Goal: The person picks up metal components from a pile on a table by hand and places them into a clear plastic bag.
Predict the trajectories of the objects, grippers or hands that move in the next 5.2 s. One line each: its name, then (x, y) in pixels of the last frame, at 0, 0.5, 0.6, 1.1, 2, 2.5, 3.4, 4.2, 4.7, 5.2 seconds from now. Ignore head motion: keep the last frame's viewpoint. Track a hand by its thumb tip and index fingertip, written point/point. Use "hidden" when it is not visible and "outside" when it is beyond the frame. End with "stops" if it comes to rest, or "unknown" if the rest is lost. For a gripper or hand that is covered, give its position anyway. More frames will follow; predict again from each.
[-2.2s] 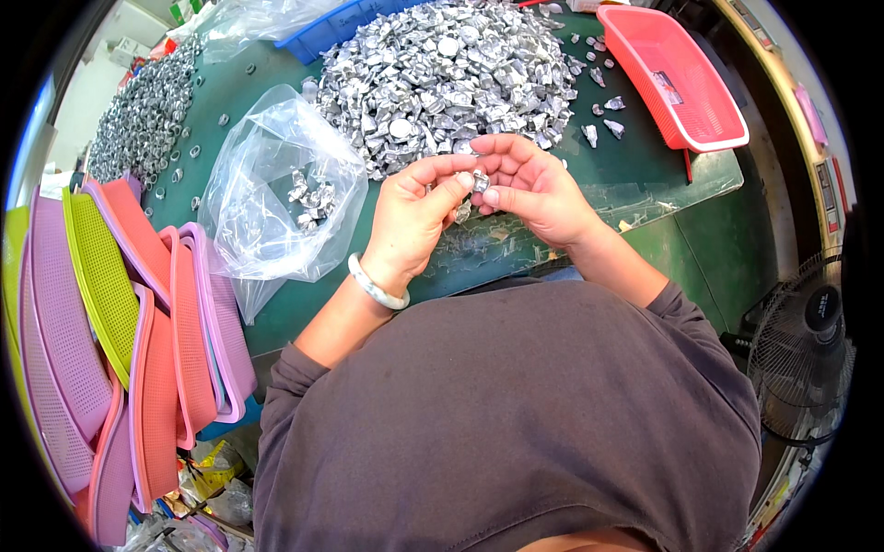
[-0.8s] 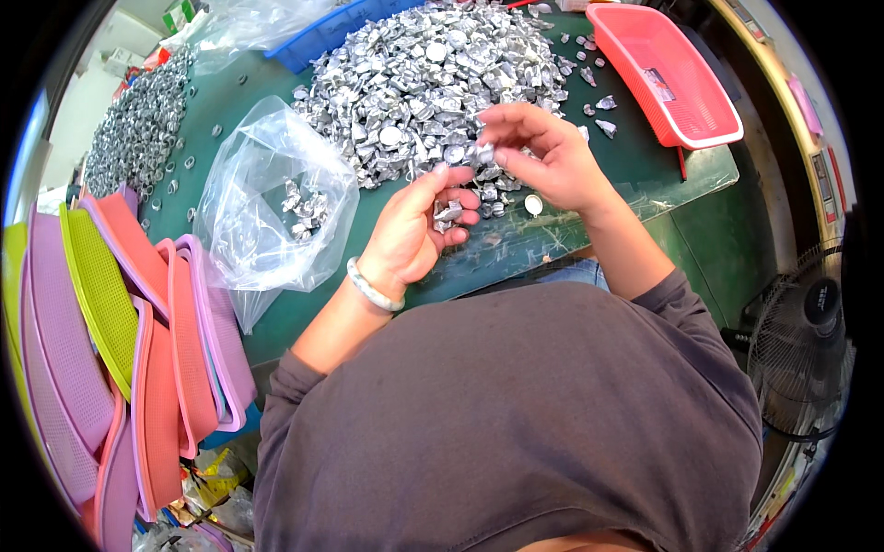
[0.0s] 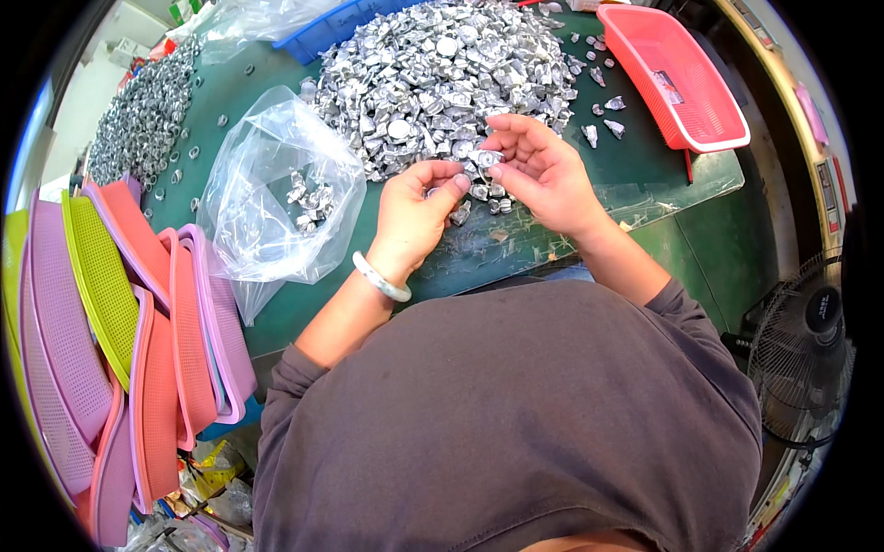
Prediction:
small bunch of silver metal components: (432, 192) (437, 198) (438, 200) (444, 207) (447, 212) (446, 209) (443, 205) (447, 207) (445, 208) (447, 216)
silver metal component: (488, 160) (479, 165) (479, 167) (475, 173) (479, 175) (480, 179) (448, 200) hidden hidden hidden
left hand: (462, 179)/(462, 169) (454, 171)/(463, 172) (456, 173)/(466, 180) (456, 174)/(462, 190) (460, 180)/(466, 194) (466, 186)/(466, 189) (431, 180)/(447, 169) (446, 168)/(458, 172) (440, 166)/(460, 178) (448, 172)/(461, 191)
right hand: (496, 173)/(489, 124) (500, 169)/(484, 128) (501, 170)/(484, 128) (500, 173)/(483, 130) (500, 173)/(484, 132) (498, 184)/(487, 124) (512, 138)/(508, 104) (497, 182)/(475, 133) (489, 184)/(480, 133) (488, 178)/(479, 133)

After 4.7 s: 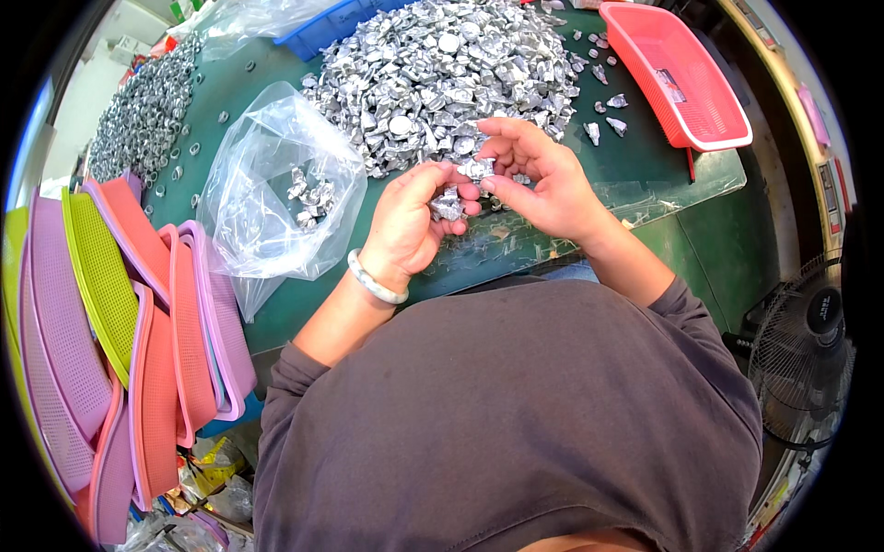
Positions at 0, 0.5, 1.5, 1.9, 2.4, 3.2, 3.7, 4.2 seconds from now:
left hand: (441, 162)/(462, 174) (450, 168)/(463, 187) (463, 178)/(467, 187) (467, 186)/(467, 188) (460, 190)/(458, 185) (326, 162)/(317, 147) (440, 163)/(455, 170) (444, 163)/(455, 183)
right hand: (491, 181)/(482, 130) (490, 174)/(481, 129) (500, 174)/(484, 124) (498, 181)/(485, 122) (505, 180)/(495, 114) (484, 128)/(460, 112) (492, 160)/(468, 113) (491, 169)/(473, 109)

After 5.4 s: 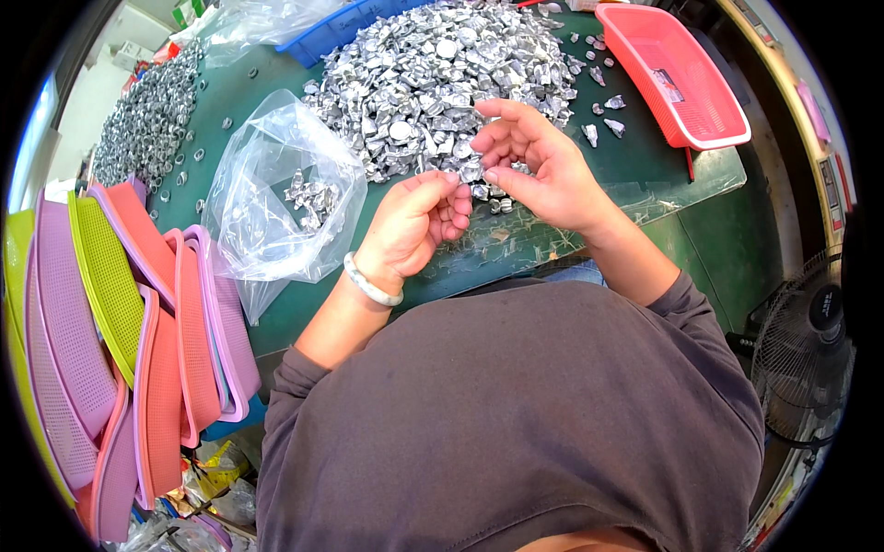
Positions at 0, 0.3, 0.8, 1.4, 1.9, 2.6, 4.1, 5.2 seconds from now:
silver metal component: (471, 172) (474, 174) (450, 183) (442, 211) (440, 213) (433, 196) (439, 208) hidden
silver metal component: hidden hidden hidden hidden hidden (464, 140) (467, 170) (399, 163)
left hand: (451, 175)/(461, 192) (453, 182)/(461, 187) (429, 185)/(436, 184) (439, 188)/(451, 181) (442, 183)/(454, 182) (429, 159)/(450, 164) (443, 174)/(452, 182) (386, 177)/(384, 174)
right hand: (493, 174)/(481, 110) (496, 174)/(484, 106) (505, 129)/(494, 94) (480, 113)/(463, 79) (472, 104)/(449, 74) (483, 145)/(451, 98) (489, 171)/(462, 112) (501, 142)/(489, 106)

